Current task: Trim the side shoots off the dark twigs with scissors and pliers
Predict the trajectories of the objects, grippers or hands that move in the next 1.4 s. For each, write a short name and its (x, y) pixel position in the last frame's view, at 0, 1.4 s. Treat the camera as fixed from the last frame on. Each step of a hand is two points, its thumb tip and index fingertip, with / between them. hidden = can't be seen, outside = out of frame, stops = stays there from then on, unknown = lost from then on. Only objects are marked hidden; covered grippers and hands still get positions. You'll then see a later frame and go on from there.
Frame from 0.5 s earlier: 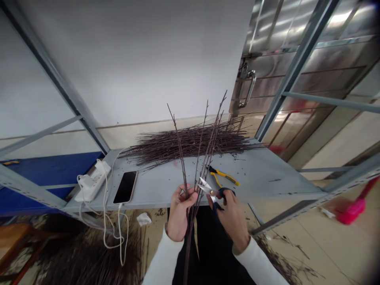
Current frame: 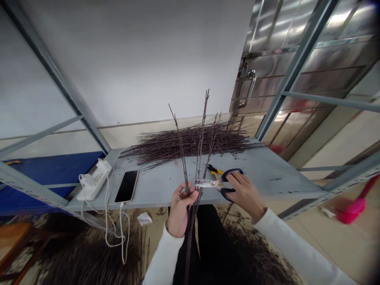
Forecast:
black-handled scissors: (218, 184) (247, 177)
dark branched twig: (192, 190) (179, 171)
left hand: (201, 193)/(190, 185) (185, 178)/(177, 174)
right hand: (224, 184)/(223, 183) (245, 169)/(247, 172)

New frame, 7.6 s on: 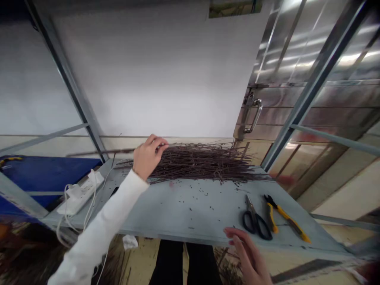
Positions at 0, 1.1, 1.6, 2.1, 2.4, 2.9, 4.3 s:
dark branched twig with curled shoots: (148, 150) (198, 231) (169, 207) (144, 188) (174, 169) (187, 166) (202, 192)
left hand: (167, 145)/(167, 146) outside/(154, 263) unknown
right hand: (233, 240)/(226, 234) (197, 225)/(191, 221) (189, 213)/(193, 197) (193, 181)/(198, 173) (182, 231)/(176, 217) (182, 231)/(183, 232) (198, 243)/(195, 234)

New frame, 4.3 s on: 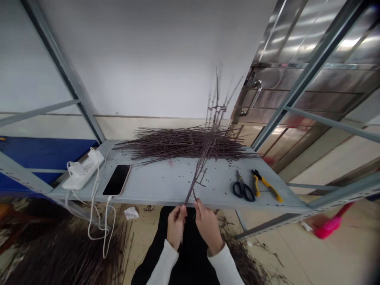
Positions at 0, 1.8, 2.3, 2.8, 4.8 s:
dark branched twig with curled shoots: (200, 166) (143, 151) (157, 165) (168, 165) (171, 172)
left hand: (187, 206)/(184, 218) (148, 200)/(148, 211) (149, 222)/(148, 237) (160, 223)/(162, 232) (165, 223)/(169, 231)

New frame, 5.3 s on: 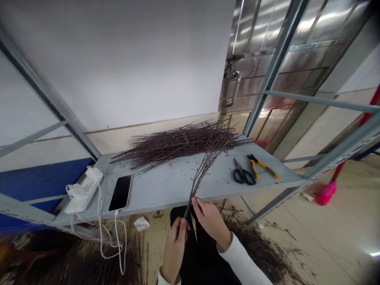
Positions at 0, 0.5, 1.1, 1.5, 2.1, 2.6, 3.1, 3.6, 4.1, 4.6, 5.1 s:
dark branched twig with curled shoots: (199, 178) (199, 179) (199, 179) (201, 178) (202, 177) (207, 178) (210, 183) (246, 215) (206, 163) (181, 146) (175, 158)
right hand: (193, 200)/(192, 210) (197, 207)/(198, 213) (199, 208)/(204, 215) (202, 205)/(209, 214) (204, 205)/(208, 212) (208, 207)/(206, 213) (211, 212)/(208, 216) (229, 246)/(227, 249) (204, 200)/(203, 199) (192, 178)/(195, 192) (191, 191)/(191, 203)

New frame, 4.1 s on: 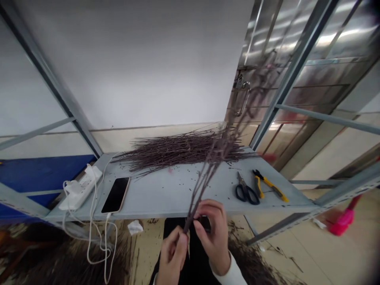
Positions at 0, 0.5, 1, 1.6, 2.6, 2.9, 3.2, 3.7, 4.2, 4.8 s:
black-handled scissors: (244, 188) (244, 188) (244, 188) (244, 188) (244, 188) (244, 188) (244, 188) (240, 187) (211, 209) (207, 212)
dark branched twig with curled shoots: (205, 176) (181, 155) (173, 166) (201, 172) (187, 171) (181, 168) (181, 168) (177, 165) (177, 165) (186, 175)
left hand: (185, 233)/(184, 250) (181, 204)/(184, 220) (181, 213)/(186, 211) (196, 222)/(201, 240) (180, 216)/(182, 239) (178, 213)/(182, 235) (179, 212)/(184, 234) (176, 215)/(181, 239) (178, 209)/(180, 234) (182, 213)/(183, 239)
right hand: (198, 218)/(198, 216) (188, 191)/(190, 206) (186, 205)/(184, 218) (205, 217)/(203, 234) (245, 197)/(246, 191) (264, 186)/(277, 186) (250, 188)/(258, 188) (245, 192)/(248, 194) (206, 215)/(212, 216) (203, 220)/(208, 208)

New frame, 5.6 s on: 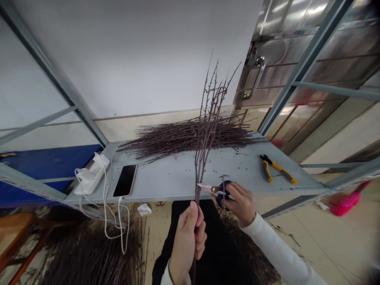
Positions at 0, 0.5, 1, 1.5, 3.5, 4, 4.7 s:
black-handled scissors: (217, 192) (279, 194) (226, 201) (211, 193) (230, 174) (230, 174) (226, 173)
dark branched twig with curled shoots: (200, 165) (197, 164) (198, 164) (195, 165) (189, 162) (189, 160) (182, 159)
left hand: (196, 200)/(198, 225) (194, 200)/(195, 224) (193, 199)/(197, 224) (193, 200)/(193, 224) (185, 206)/(188, 229) (183, 205)/(189, 228) (168, 207)/(169, 227)
right hand: (218, 192)/(222, 195) (288, 189)/(262, 190) (215, 211)/(215, 195) (210, 194)/(215, 191) unknown

